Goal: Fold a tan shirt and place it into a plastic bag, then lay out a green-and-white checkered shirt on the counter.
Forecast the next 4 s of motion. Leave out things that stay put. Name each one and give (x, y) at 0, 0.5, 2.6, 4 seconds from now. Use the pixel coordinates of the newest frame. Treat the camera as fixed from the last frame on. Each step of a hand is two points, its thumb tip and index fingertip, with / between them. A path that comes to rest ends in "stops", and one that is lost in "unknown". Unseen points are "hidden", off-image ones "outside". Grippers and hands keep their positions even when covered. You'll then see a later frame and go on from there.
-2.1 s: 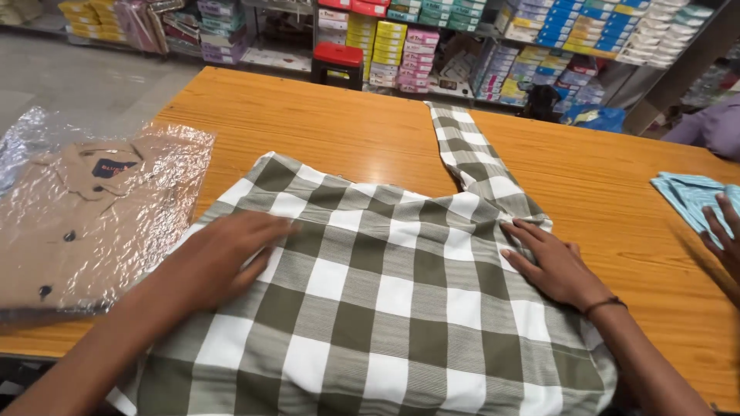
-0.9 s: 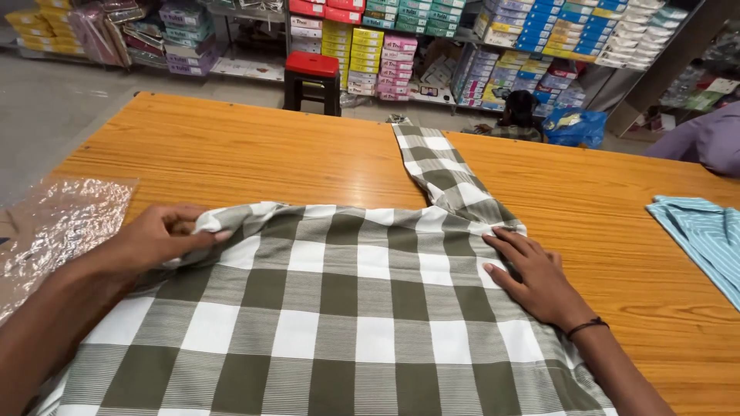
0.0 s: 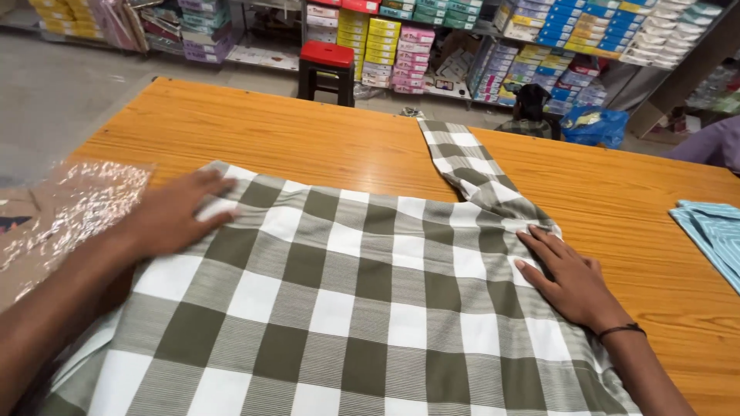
left hand: (227, 210)/(226, 178) (176, 300)/(147, 261) (55, 377)/(41, 325) (252, 281)/(248, 233)
right hand: (522, 270)/(522, 236) (531, 268)/(531, 234) (519, 253)/(521, 224) (442, 309)/(433, 264)

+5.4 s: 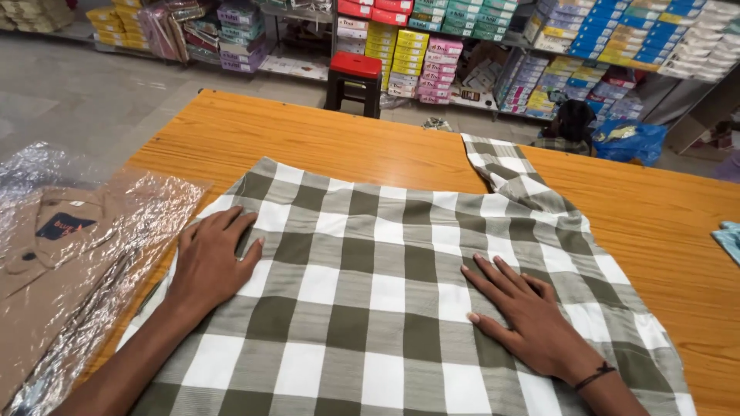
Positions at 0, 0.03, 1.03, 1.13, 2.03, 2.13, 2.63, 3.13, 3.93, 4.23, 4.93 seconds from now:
left hand: (261, 241)/(252, 214) (262, 238)/(252, 210) (259, 186)/(244, 154) (252, 196)/(242, 152) (236, 194)/(235, 156) (231, 196)/(228, 170) (215, 267)/(210, 239) outside/(104, 371) (125, 343)/(124, 311) (163, 320)/(138, 282) (192, 339)/(188, 306)

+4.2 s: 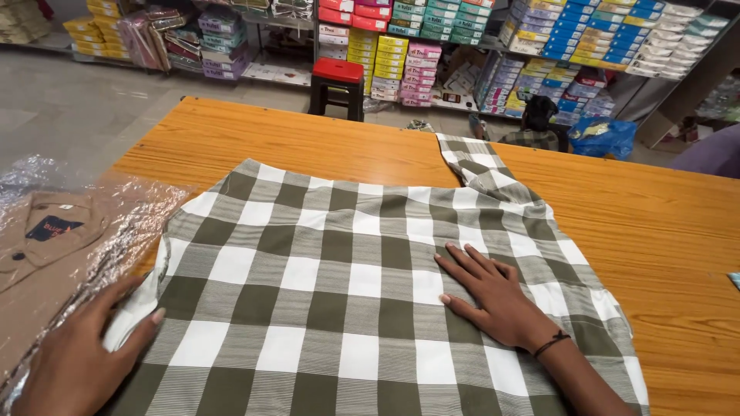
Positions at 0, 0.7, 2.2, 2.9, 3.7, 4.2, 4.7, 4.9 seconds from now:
green-and-white checkered shirt: (376, 283) (376, 281) (377, 293) (375, 293) (374, 298) (374, 298) (374, 300) (370, 303)
left hand: (152, 320)/(124, 284) (181, 336)/(176, 304) (182, 414)/(163, 350) (363, 391)/(369, 332) (356, 395)/(358, 333) (329, 413)/(328, 340) (193, 399)/(166, 328) (199, 384)/(163, 326)
right hand: (444, 299)/(439, 258) (442, 300)/(437, 258) (595, 399)/(614, 352) (438, 395)/(448, 331) (453, 398)/(450, 346) (512, 413)/(515, 355) outside/(620, 381) (598, 414)/(609, 366)

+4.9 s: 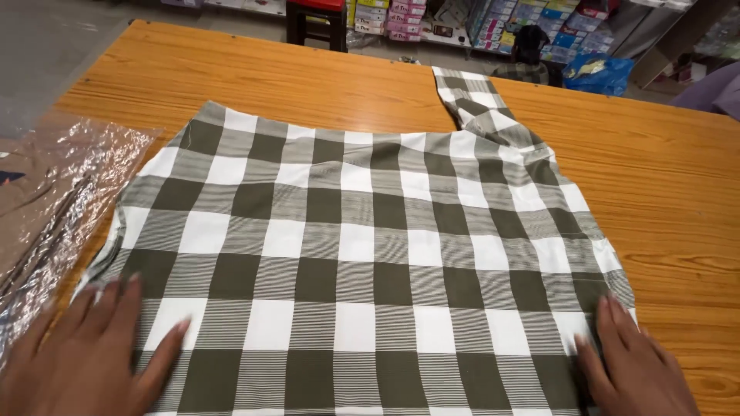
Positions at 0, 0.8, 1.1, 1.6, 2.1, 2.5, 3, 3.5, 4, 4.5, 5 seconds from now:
green-and-white checkered shirt: (361, 245) (364, 240) (365, 239) (358, 239) (363, 238) (360, 236) (364, 228) (362, 232) (363, 227) (355, 226) (349, 232)
left hand: (185, 328)/(139, 271) (307, 169)/(292, 131) (247, 150)/(220, 119) (335, 147)/(329, 116) (284, 126)/(293, 101) (273, 115)/(277, 95) (272, 96)/(261, 104) (238, 96)/(220, 103) (303, 115)/(295, 98) (262, 142)/(244, 107) (248, 146)/(226, 109)
right hand: (582, 344)/(598, 301) (475, 194)/(482, 157) (503, 192)/(522, 160) (388, 171)/(385, 136) (398, 167)/(412, 127) (456, 135)/(451, 123) (435, 117)/(440, 120) (429, 126)/(439, 120) (439, 145)/(439, 130) (439, 165)/(451, 128) (516, 161)/(535, 137)

